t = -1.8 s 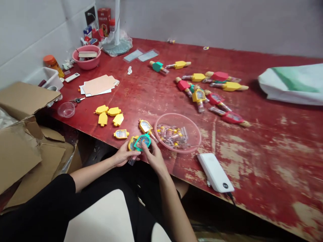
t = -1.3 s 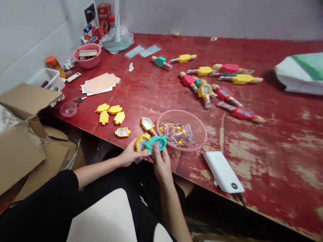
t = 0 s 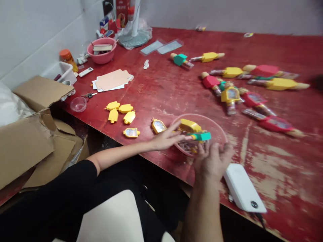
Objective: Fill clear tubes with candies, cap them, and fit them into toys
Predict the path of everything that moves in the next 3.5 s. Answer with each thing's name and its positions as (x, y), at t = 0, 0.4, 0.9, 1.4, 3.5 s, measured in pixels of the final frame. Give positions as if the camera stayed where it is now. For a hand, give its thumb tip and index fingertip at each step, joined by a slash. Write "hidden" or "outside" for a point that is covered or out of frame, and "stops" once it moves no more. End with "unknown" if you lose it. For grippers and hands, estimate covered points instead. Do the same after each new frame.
yellow toy shell: (131, 132) (131, 132) (224, 142) (212, 137) (212, 137)
yellow toy shell: (113, 116) (113, 116) (138, 115) (187, 124) hidden
left hand: (189, 137)/(190, 126) (123, 125)/(116, 112) (142, 124)/(135, 108) (130, 123)/(131, 113) unknown
right hand: (213, 142)/(223, 141) (143, 145)/(143, 135) (206, 144)/(228, 138) (152, 130)/(153, 120) (176, 174)/(187, 167)

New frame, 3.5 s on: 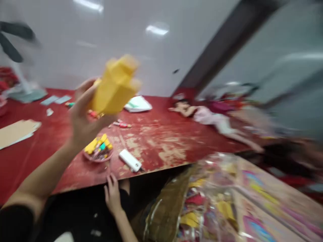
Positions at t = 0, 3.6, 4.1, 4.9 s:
left hand: (114, 121)/(101, 94) (74, 134)/(70, 130) (64, 109)/(59, 108) (74, 131)/(75, 128)
right hand: (108, 188)/(109, 176) (94, 175)/(92, 168) (93, 175)/(98, 161) (93, 178)/(94, 168)

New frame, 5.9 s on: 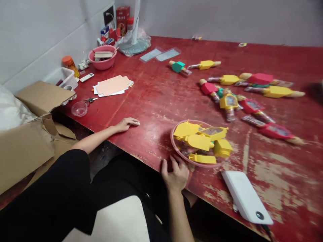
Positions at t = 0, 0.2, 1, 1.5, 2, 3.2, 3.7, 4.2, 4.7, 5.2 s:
translucent pink bowl: (199, 145) (199, 145) (199, 145) (199, 145) (199, 145) (199, 145) (199, 145) (199, 145) (199, 145) (178, 125)
crumpled white tissue: (136, 123) (137, 118) (124, 108) (124, 108) (124, 108) (124, 108) (124, 108) (124, 108) (140, 112) (175, 115)
left hand: (136, 124)/(139, 125) (137, 120)/(138, 116) (134, 136)/(137, 129) (134, 133)/(135, 135) (202, 131)/(202, 132) unknown

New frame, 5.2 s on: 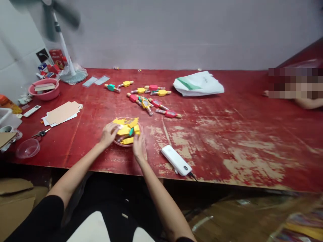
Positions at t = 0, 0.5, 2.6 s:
translucent pink bowl: (126, 133) (95, 123) (94, 124)
crumpled white tissue: (120, 127) (99, 124) (114, 109)
left hand: (118, 129)/(119, 126) (100, 125)/(101, 124) (117, 107)/(116, 105)
right hand: (136, 134)/(140, 127) (146, 142)/(146, 135) unknown

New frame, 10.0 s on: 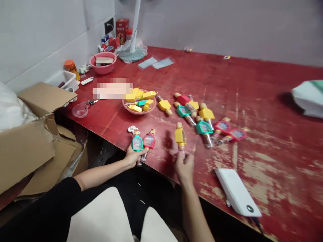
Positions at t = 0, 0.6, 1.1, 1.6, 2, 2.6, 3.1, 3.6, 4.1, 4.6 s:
green toy with candy tube: (137, 143) (150, 136) (155, 131) (155, 131) (155, 131) (155, 131) (155, 131) (155, 131) hidden hidden
yellow toy with candy tube: (165, 106) (165, 104) (164, 146) (129, 146) (142, 133) (142, 134) (153, 130) (135, 134) (134, 128) (131, 128)
red toy with candy tube: (149, 141) (171, 135) stops
yellow toy with candy tube: (180, 136) (175, 146) stops
red toy with candy tube: (183, 100) (183, 100) (183, 100) (187, 100) (156, 138) (159, 135) (156, 133) (154, 130) (156, 129) (149, 127)
green toy with candy tube: (183, 111) (183, 111) (183, 111) (183, 111) (183, 111) (183, 111) (183, 111) (162, 132) (144, 133) (144, 133)
left hand: (151, 151)/(141, 146) (150, 138)/(146, 138) (160, 149)/(157, 139) (133, 152)/(128, 152) (152, 141)/(147, 139) (145, 138)/(141, 139) (155, 134)/(151, 133) (137, 137)/(133, 137) (135, 130)/(132, 130) (132, 129)/(128, 130)
right hand: (179, 150)/(178, 151) (167, 109)/(171, 107) (186, 141)/(178, 144) (198, 105)/(195, 108) (166, 163)/(168, 155) (157, 156)/(157, 149) (187, 121)/(189, 116) (156, 145)/(155, 141) (154, 133)/(160, 128) (149, 137)/(149, 134)

